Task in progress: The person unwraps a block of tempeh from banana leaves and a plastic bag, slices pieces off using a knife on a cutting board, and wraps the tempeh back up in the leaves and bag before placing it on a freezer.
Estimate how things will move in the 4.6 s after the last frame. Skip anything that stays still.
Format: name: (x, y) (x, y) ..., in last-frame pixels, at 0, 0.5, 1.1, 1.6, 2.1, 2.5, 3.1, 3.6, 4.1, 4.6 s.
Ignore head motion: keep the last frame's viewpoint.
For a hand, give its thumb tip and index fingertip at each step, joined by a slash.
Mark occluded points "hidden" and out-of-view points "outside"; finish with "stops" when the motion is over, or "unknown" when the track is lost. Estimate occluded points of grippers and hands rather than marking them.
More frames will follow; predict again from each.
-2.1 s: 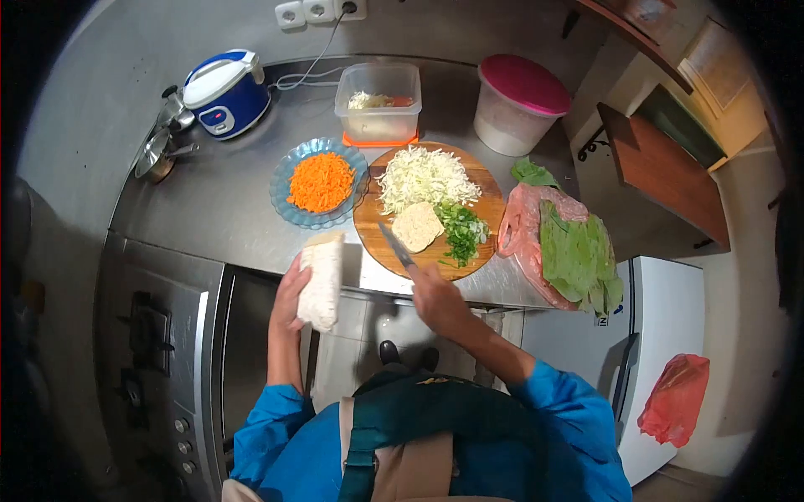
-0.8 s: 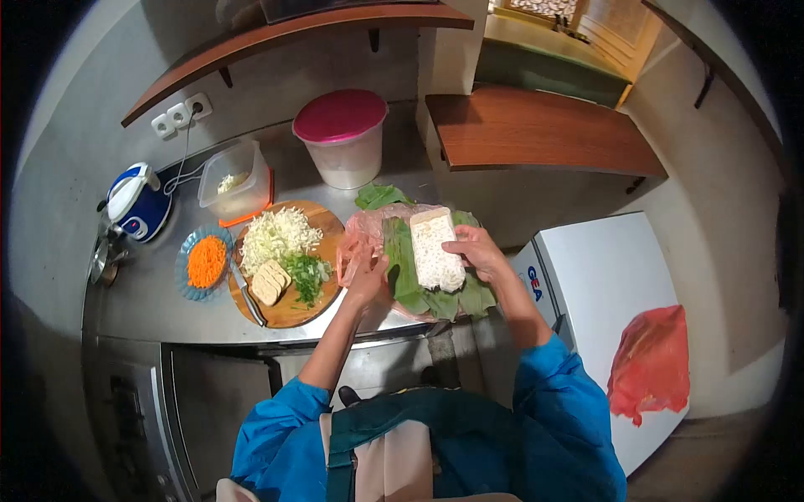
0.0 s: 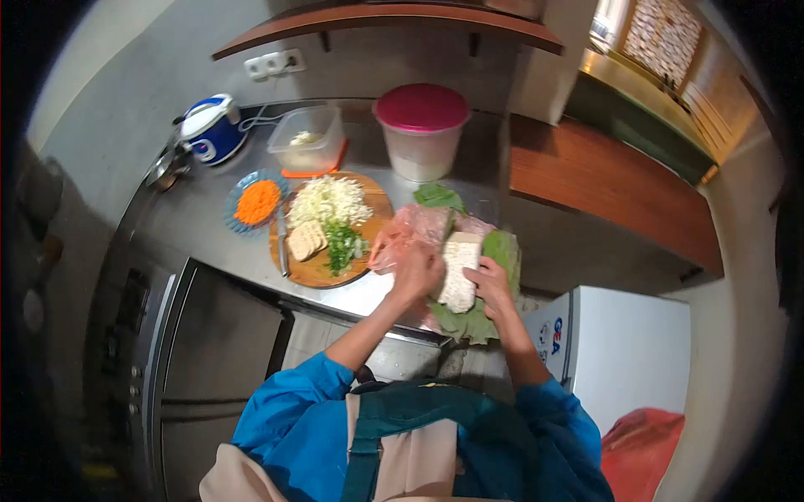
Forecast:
white tempeh block: (460, 271) (446, 277) (439, 262) (455, 265) hidden hidden hidden hidden hidden hidden
large banana leaf wrapper: (479, 286) (456, 284) (465, 275) (471, 271) (447, 243) (443, 263) (464, 236) (484, 248) (478, 311) (493, 316)
translucent pink plastic bag: (417, 238) (417, 238) (417, 238) (417, 238) (417, 238) (417, 238) (417, 238) (417, 238) (417, 238) (444, 259)
left hand: (437, 260)/(434, 260) (423, 254)/(450, 261) (405, 246)/(437, 243) (409, 249)/(452, 251) (432, 264)/(456, 260) (435, 249)/(455, 243) (452, 256)/(456, 236) (462, 304)/(465, 253) (462, 345)/(481, 298) (489, 330)/(498, 311)
right hand: (464, 270)/(468, 261) (455, 275)/(451, 264) (505, 272)/(501, 257) (493, 279)/(488, 265) (444, 305)/(449, 281) (492, 306)/(480, 282) (452, 276)/(490, 225) (481, 300)/(535, 254) (491, 302)/(495, 259) (544, 306)/(521, 276)

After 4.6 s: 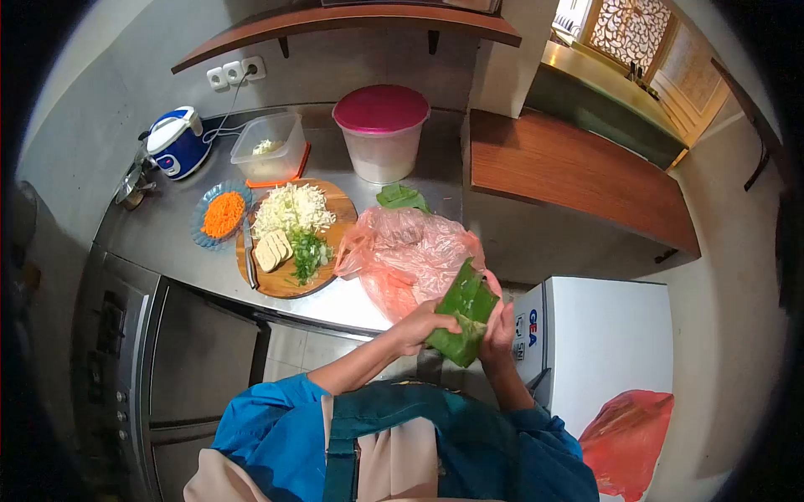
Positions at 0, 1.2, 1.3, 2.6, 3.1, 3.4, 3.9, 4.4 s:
translucent pink plastic bag: (408, 260) (424, 274) (425, 280) (435, 287) (431, 279) (431, 272) (413, 246) (453, 248)
left hand: (458, 329)/(467, 309) (443, 313)/(447, 296) (430, 321)/(444, 297) (402, 280)/(419, 283) (419, 269)/(432, 262) (414, 263)/(422, 252) (382, 230)/(395, 223) (441, 290)/(429, 244)
right hand: (513, 300)/(487, 272) (422, 251)/(427, 230) (417, 255)/(418, 234) (415, 296)/(442, 261) (450, 267)/(442, 253) (455, 265)/(450, 258) (468, 281)/(464, 278) (461, 267)/(460, 255)

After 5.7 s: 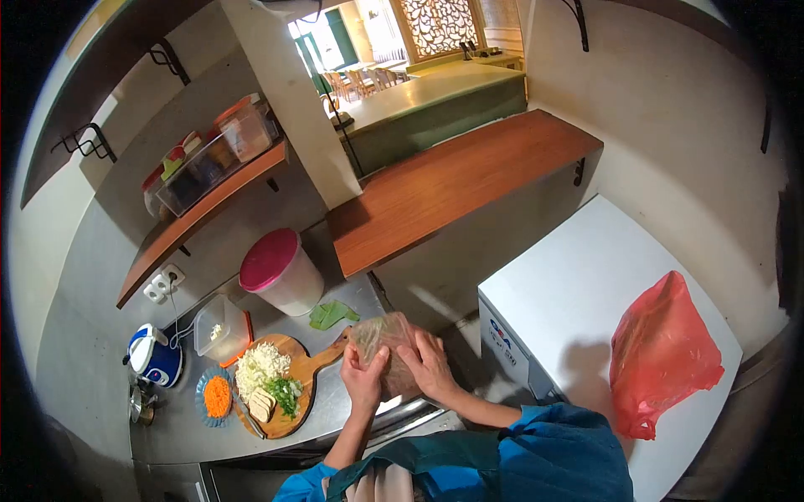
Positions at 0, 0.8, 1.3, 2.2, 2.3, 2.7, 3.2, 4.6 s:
translucent pink plastic bag: (388, 350) (550, 310) (574, 315) (576, 318) (576, 318) (576, 318) hidden hidden
small banana leaf scrap: (332, 315) (332, 315) (331, 309) (363, 328) (442, 405) hidden hidden hidden
left hand: (384, 351)/(372, 336) (361, 308)/(356, 300) (321, 311)/(316, 304) (350, 327)/(349, 326) (429, 399)/(424, 395) unknown
right hand: (399, 348)/(412, 330) (552, 296)/(551, 293) (578, 301)/(598, 306) (488, 420)/(496, 401) (483, 464)/(485, 444) unknown

